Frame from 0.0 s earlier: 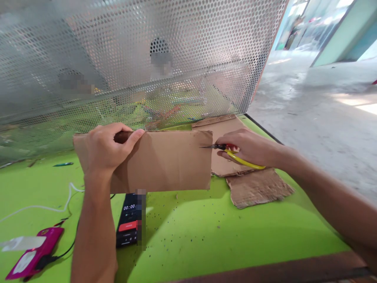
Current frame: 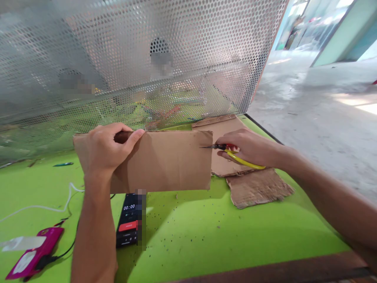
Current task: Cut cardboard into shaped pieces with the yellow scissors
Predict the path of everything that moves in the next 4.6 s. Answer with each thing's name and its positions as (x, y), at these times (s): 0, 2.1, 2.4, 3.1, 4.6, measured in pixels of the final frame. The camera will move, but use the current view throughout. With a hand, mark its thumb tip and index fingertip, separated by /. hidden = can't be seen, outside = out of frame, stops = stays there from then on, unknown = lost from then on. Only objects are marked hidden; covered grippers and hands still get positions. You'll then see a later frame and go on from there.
rectangular brown cardboard sheet: (150, 161) hidden hidden (157, 169) hidden
yellow-handled scissors: (231, 153) (241, 162) (241, 161) (241, 164) (237, 162)
right hand: (220, 151)/(223, 155) (224, 161)/(234, 165) (224, 163)/(233, 165) (225, 164)/(230, 168) (220, 165)/(229, 167)

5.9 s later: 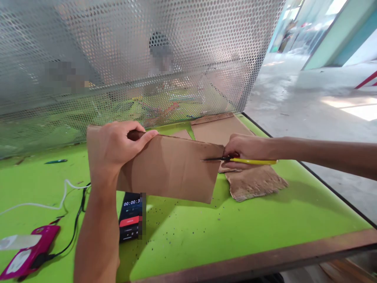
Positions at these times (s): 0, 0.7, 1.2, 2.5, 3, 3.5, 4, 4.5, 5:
rectangular brown cardboard sheet: hidden (159, 165) (160, 167) (158, 164) (159, 142) (188, 94) (209, 107) (225, 163) (186, 103)
yellow-handled scissors: (239, 160) (237, 160) (239, 161) (239, 158) (257, 137) (235, 150) (263, 135) (269, 126) (241, 152)
right hand: (224, 164)/(230, 167) (221, 165)/(233, 165) (223, 167)/(233, 169) (222, 163)/(232, 163) (237, 146)/(235, 147) (218, 144)/(211, 142) (239, 132)/(237, 128) (251, 135)/(248, 134) (224, 149)/(223, 153)

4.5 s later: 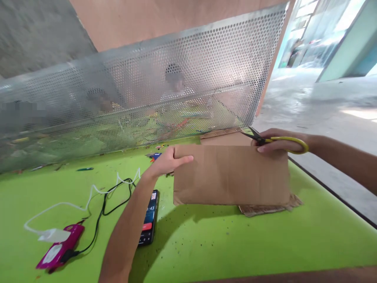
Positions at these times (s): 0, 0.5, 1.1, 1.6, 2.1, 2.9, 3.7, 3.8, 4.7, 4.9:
rectangular brown cardboard sheet: (231, 175) (195, 121) (187, 101) (162, 107) (161, 104) (168, 100) (170, 100) (172, 102) (169, 101) (163, 103)
yellow-handled scissors: (272, 141) (245, 165) (242, 149) (229, 161) (219, 159) (221, 158) (221, 158) stops
left hand: (193, 156)/(192, 153) (172, 135)/(165, 135) (196, 149)/(187, 137) (175, 135)/(166, 131) (177, 136)/(168, 131) (182, 138)/(172, 131) (184, 139)/(174, 133) (184, 139)/(175, 134) (180, 138)/(171, 132) (177, 137)/(168, 131)
right hand: (255, 149)/(253, 148) (229, 162)/(229, 165) (226, 142)/(230, 149) (215, 159)/(215, 162) (202, 157)/(204, 162) (204, 155)/(211, 162) (206, 154)/(220, 164) (206, 154)/(221, 164) (205, 154)/(213, 166) (204, 155)/(212, 166)

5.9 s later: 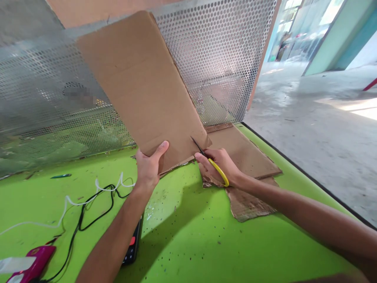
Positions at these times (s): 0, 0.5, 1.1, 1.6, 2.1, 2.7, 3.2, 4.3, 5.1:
rectangular brown cardboard sheet: (148, 97) (152, 102) (141, 96) (147, 95) (151, 102) (149, 99) (148, 98) (149, 100) (146, 96)
right hand: (195, 154)/(208, 167) (194, 155)/(206, 169) (193, 156)/(198, 168) (194, 153)/(207, 167) (196, 154)/(209, 167) (194, 155)/(205, 170) stops

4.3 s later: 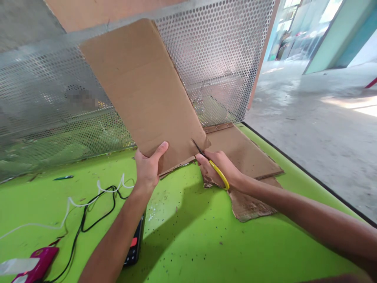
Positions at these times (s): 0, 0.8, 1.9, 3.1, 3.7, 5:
rectangular brown cardboard sheet: (149, 101) (146, 97) (149, 102) (136, 98) (145, 98) (148, 101)
left hand: (168, 143)/(158, 136) (168, 142)/(157, 136) (168, 143)/(157, 136) (161, 140)/(149, 134) (168, 143)/(156, 136) (168, 143)/(157, 137)

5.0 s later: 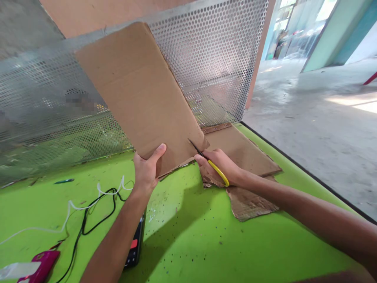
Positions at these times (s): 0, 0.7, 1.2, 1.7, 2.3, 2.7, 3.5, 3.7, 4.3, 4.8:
rectangular brown cardboard sheet: (146, 104) (150, 104) (147, 103) (148, 104) (151, 104) (145, 98) (152, 100) (153, 103) (148, 102) (120, 96)
left hand: (166, 144)/(156, 139) (168, 146)/(158, 139) (167, 145)/(156, 139) (168, 146)/(157, 138) (169, 146)/(159, 139) (167, 146)/(157, 139) (170, 147)/(160, 139) (170, 148)/(160, 139) (163, 145)/(153, 138) (146, 139)/(139, 135)
right hand: (194, 155)/(207, 167) (195, 155)/(211, 168) (194, 162)/(201, 167) (198, 163)/(203, 167) (198, 164)/(205, 168) (196, 168)/(200, 169) (198, 166)/(207, 169) (198, 166)/(207, 170) (193, 168)/(201, 172) (192, 157)/(198, 158)

